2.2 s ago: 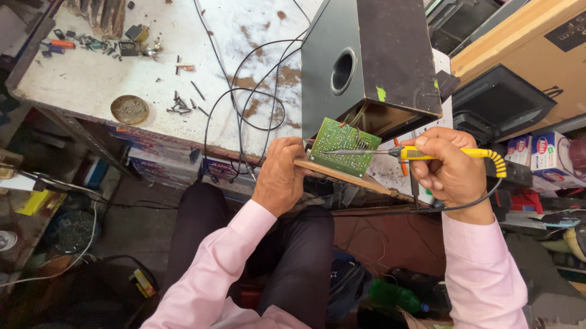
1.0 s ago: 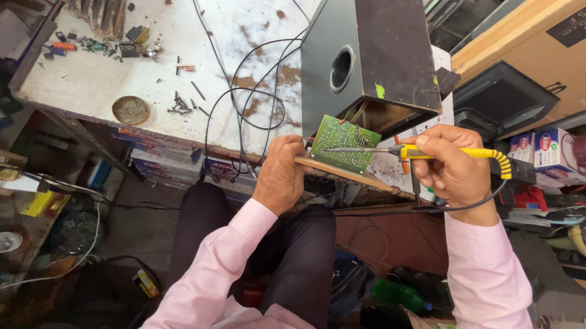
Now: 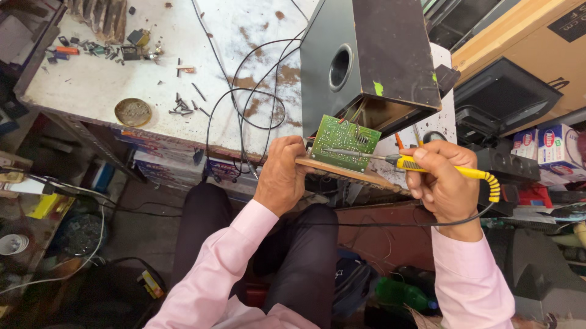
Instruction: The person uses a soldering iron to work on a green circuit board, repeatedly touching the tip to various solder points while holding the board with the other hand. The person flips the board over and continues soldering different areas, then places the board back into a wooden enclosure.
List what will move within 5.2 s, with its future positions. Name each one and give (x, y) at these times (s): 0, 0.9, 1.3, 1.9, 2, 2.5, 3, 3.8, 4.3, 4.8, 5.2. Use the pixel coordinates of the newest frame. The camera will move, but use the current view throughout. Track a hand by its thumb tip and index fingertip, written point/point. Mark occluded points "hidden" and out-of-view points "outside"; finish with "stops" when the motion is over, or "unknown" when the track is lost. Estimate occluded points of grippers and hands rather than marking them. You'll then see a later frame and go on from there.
yellow soldering iron: (410, 164) (412, 162) (419, 180) (395, 197) (395, 196) (393, 197) (388, 200) (399, 198) (400, 191) (402, 188) (405, 191)
right hand: (422, 153)/(408, 156) (424, 151)/(410, 154) (426, 173)/(414, 171) (401, 196)/(396, 183) (400, 196)/(395, 182) (397, 196)/(392, 182) (391, 202)/(388, 186) (407, 198)/(402, 184) (411, 187)/(401, 181) (414, 181)/(400, 180) (419, 185)/(405, 182)

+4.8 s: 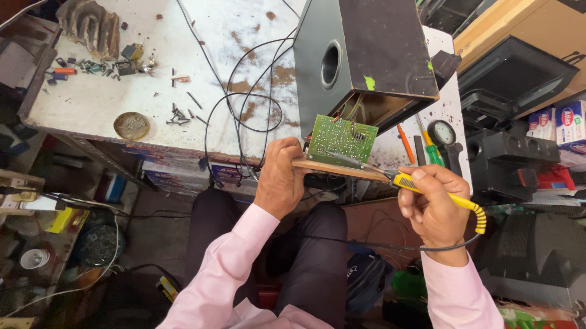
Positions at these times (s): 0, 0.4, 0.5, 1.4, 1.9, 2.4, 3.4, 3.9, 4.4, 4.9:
yellow soldering iron: (407, 182) (410, 185) (407, 186) (410, 185) (406, 183) (406, 179) (407, 177) (408, 176) (328, 165) (231, 152)
green circuit board on wooden panel: (342, 151) (341, 151) (342, 151) (343, 151) (343, 151) (343, 151) (344, 152) (346, 152) (353, 139) (361, 144)
left hand: (309, 162)/(301, 151) (309, 162)/(301, 151) (309, 162)/(301, 150) (309, 163)/(301, 151) (310, 163)/(302, 151) (311, 164)/(302, 151) (310, 166)/(302, 150) (310, 167)/(303, 151) (317, 164)/(310, 146) (316, 149)/(328, 140)
right hand: (419, 174)/(404, 174) (424, 178)/(409, 176) (421, 179)/(407, 177) (422, 178)/(408, 176) (418, 176)/(405, 174) (416, 171)/(403, 169) (419, 167)/(406, 166) (422, 169)/(410, 167) (330, 161)/(324, 149) (225, 146)/(224, 139)

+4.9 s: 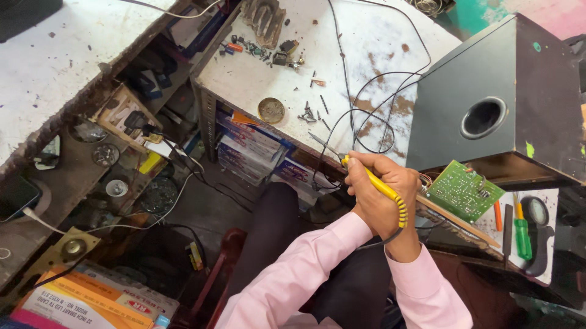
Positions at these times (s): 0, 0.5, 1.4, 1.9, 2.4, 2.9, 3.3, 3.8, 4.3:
yellow soldering iron: (355, 167) (355, 163) (348, 161) (347, 160) (507, 248) (527, 252) (524, 246) (533, 249) (533, 264)
green circuit board on wooden panel: (461, 198) (463, 199) (463, 200) (462, 200) (457, 202) (451, 203) stops
left hand: (412, 186)/(424, 182) (421, 198)/(425, 197) (416, 180)/(419, 190) (414, 183)/(420, 189) (409, 202)/(415, 188) (409, 205)/(410, 188) stops
right hand: (354, 161)/(351, 154) (352, 158)/(350, 151) (345, 156)/(344, 150) (344, 155)/(342, 148) (529, 246)/(508, 235) (551, 250)/(527, 243) (544, 241)/(524, 236) (557, 247)/(534, 241) (555, 261)/(532, 254)

